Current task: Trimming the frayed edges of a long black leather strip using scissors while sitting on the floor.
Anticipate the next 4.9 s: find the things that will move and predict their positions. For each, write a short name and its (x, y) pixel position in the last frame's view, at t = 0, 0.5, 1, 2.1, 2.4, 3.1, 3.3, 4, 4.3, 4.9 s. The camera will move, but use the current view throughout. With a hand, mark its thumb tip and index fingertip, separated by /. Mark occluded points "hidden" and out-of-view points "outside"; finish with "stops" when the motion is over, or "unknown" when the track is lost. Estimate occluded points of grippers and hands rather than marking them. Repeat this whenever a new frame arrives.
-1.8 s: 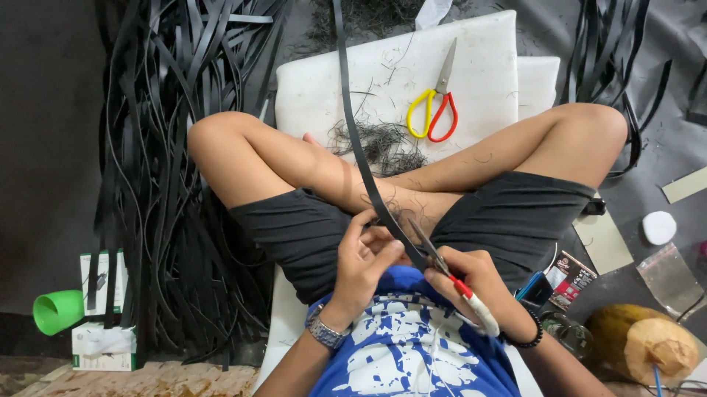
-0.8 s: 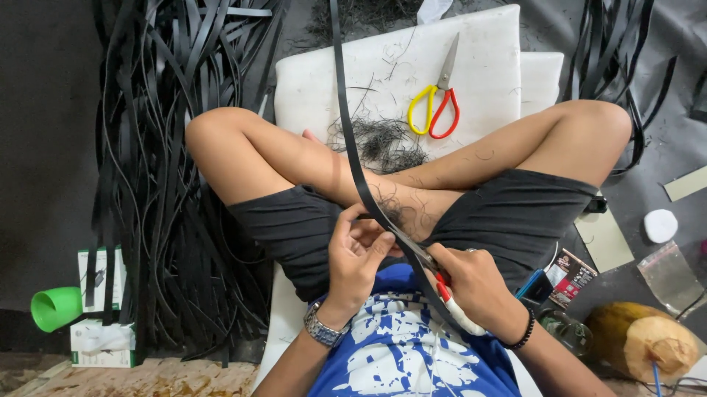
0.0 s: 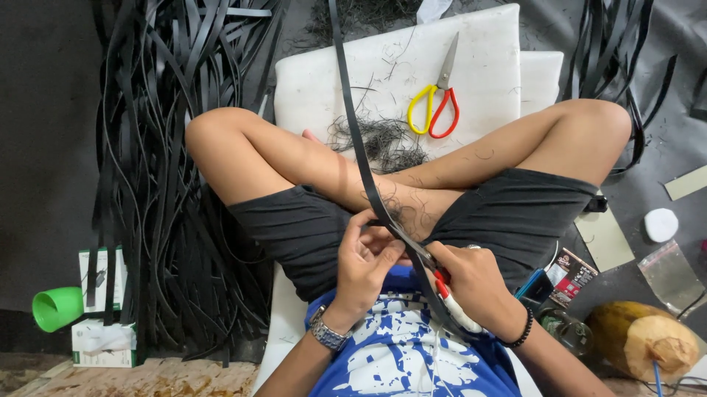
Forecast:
long black leather strip: (366, 174) (363, 176) (358, 178) (353, 183) (361, 184) (372, 184) (371, 183) (343, 190) (335, 191) (352, 196)
scissors with red and white wrapped handles: (434, 273) (441, 273) (457, 276) (433, 274) (433, 274) (451, 269) (453, 277) (447, 281) (459, 269) (436, 278)
left hand: (401, 244)/(384, 213) (400, 245)/(384, 213) (370, 207)/(363, 181) (386, 231)/(370, 206) (395, 239)/(378, 209) (404, 245)/(384, 208) (383, 222)/(373, 193) (369, 220)/(349, 195) (356, 215)/(336, 193) (376, 229)/(357, 202)
right hand: (425, 261)/(437, 270) (421, 265)/(435, 271) (430, 271)/(446, 286) (423, 264)/(436, 270) (425, 262)/(434, 269) (427, 260)/(438, 277) (425, 266)/(438, 280) (427, 283)/(434, 270) (429, 275)/(447, 267) (416, 273)/(429, 272)

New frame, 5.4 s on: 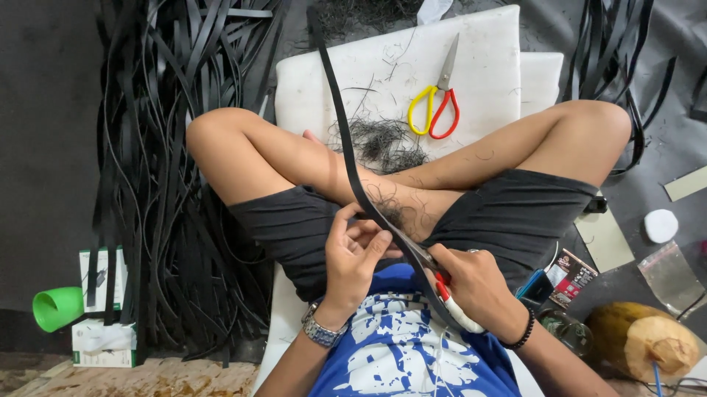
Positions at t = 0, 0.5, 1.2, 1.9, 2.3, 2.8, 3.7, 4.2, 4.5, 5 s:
long black leather strip: (361, 198) (374, 204) (375, 210) (367, 206) (375, 215) (375, 219) (381, 219) (386, 197) (378, 175) (385, 161)
scissors with red and white wrapped handles: (435, 276) (437, 275) (455, 267) (462, 282) (436, 275) (433, 275) (446, 256) (447, 248) (442, 234) (424, 204)
left hand: (387, 234)/(369, 206) (401, 244)/(380, 210) (397, 243)/(379, 211) (375, 220)/(363, 199) (390, 235)/(377, 212) (388, 238)/(375, 213) (387, 231)/(370, 203) (365, 177)/(356, 147) (357, 158)/(342, 131) (373, 156)/(357, 133)
right hand: (422, 265)/(436, 270) (421, 271)/(436, 270) (429, 261)/(439, 271) (439, 275)/(447, 272) (420, 266)/(435, 267) (420, 265)/(436, 269) (423, 252)/(432, 258) (423, 242)/(429, 245) (421, 229)/(430, 223) (420, 190)/(424, 196)

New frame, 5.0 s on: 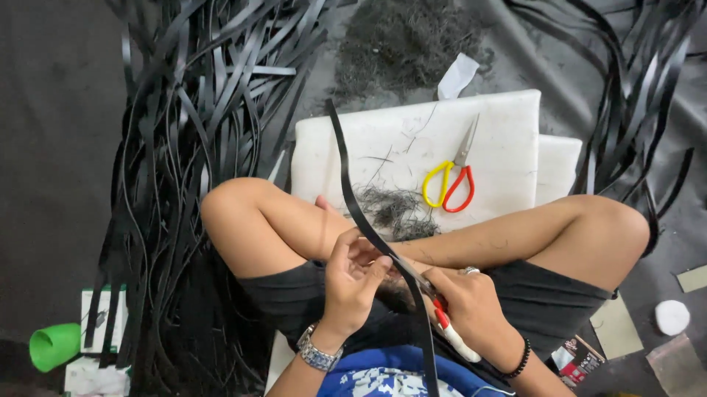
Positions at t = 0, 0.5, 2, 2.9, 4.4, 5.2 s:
long black leather strip: (400, 266) (407, 283) (418, 326) (403, 342) (412, 349) (410, 348)
scissors with red and white wrapped handles: (435, 305) (437, 314) (474, 373) (440, 374) (434, 367) (463, 363)
left hand: (388, 260)/(374, 232) (391, 271)/(378, 242) (417, 341)/(398, 293) (386, 321)/(372, 297) (402, 340)/(389, 310) (365, 305)/(356, 278)
right hand: (432, 290)/(436, 296) (429, 302)/(440, 306) (446, 372)/(453, 365) (419, 366)/(427, 350) (418, 356)/(440, 360) (439, 354)/(441, 354)

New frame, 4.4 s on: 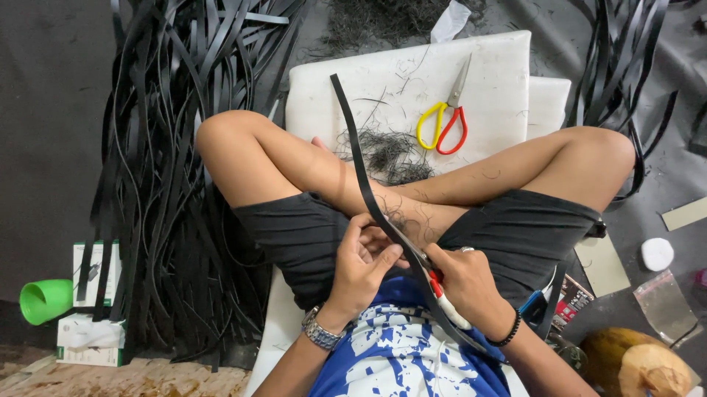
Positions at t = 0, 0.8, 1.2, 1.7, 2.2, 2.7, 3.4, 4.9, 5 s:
long black leather strip: (410, 256) (408, 251) (409, 261) (412, 268) (414, 269) (416, 271) (412, 260) (419, 276) (421, 278)
scissors with red and white wrapped handles: (431, 277) (459, 270) (430, 277) (429, 277) (429, 276) (433, 274) (456, 275) (433, 276) (449, 273)
left hand: (401, 247)/(388, 221) (363, 211)/(355, 187) (377, 222)/(363, 209) (382, 229)/(366, 215) (388, 234)/(372, 215) (393, 241)/(378, 212) (358, 203)/(346, 174) (394, 239)/(378, 203) (396, 242)/(378, 205)
right hand: (415, 265)/(437, 272) (436, 264)/(438, 264) (412, 276)/(425, 267) (413, 273)/(430, 273) (415, 271)/(433, 272) (419, 269)/(434, 272) (433, 268)/(441, 273) (421, 267)/(438, 271) (424, 263)/(438, 270)

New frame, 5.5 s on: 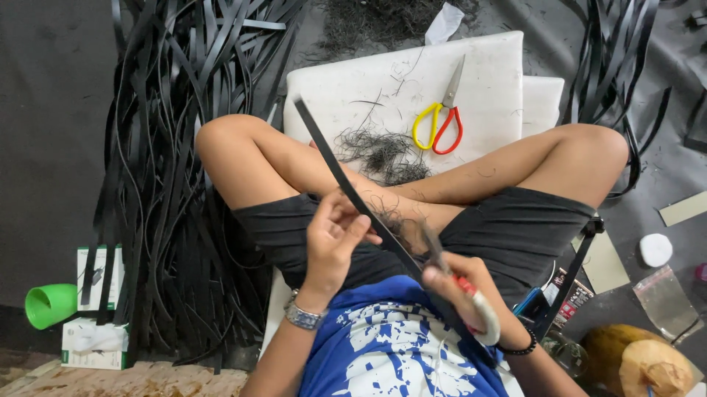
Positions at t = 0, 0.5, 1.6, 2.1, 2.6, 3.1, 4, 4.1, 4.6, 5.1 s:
long black leather strip: (418, 272) (417, 277) (422, 287) (424, 290) (419, 285) (438, 280) (430, 306) stops
scissors with red and white wrapped handles: (456, 281) (432, 276) (430, 277) (431, 273) (437, 282) (462, 265) (432, 277) stops
left hand: (368, 219)/(358, 192) (380, 227)/(361, 203) (391, 239)/(375, 216) (395, 244)/(379, 208) (371, 219)/(351, 181) (353, 214)/(348, 198) (378, 226)/(364, 216) (379, 228)/(365, 216) (380, 231)/(367, 220) (382, 235)/(332, 186)
right hand: (424, 272)/(437, 289) (409, 273)/(423, 267) (415, 270)/(431, 267) (416, 264)/(434, 270) (414, 274)/(422, 282) (447, 260)/(445, 257) (415, 276)/(429, 274) (414, 275)/(432, 274) (413, 272)/(437, 275) (417, 270)/(439, 273)

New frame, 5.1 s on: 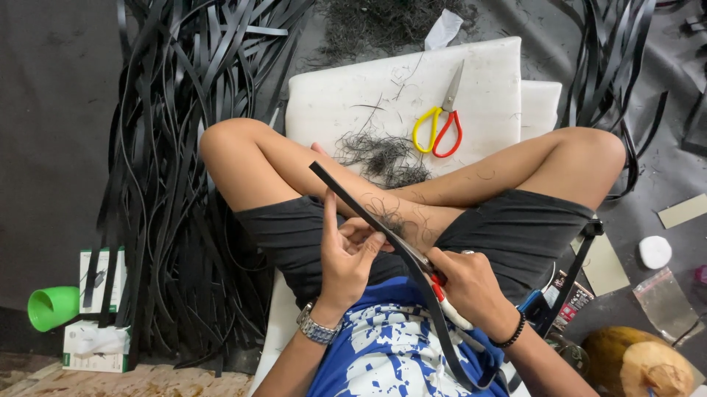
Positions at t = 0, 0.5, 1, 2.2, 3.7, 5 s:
long black leather strip: (434, 309) (436, 315) (434, 316) (430, 321) stops
scissors with red and white wrapped handles: (432, 277) (433, 274) (446, 270) (433, 281) (431, 274) (432, 272)
left hand: (383, 236)/(334, 188) (397, 246)/(350, 196) (401, 248)/(387, 213) (385, 233)/(374, 222) (404, 249)/(393, 219) (373, 222)/(361, 207)
right hand: (418, 270)/(439, 274) (421, 269)/(433, 269) (423, 263)/(422, 281) (421, 278)/(432, 277) (422, 270)/(434, 269) (416, 273)/(427, 263)

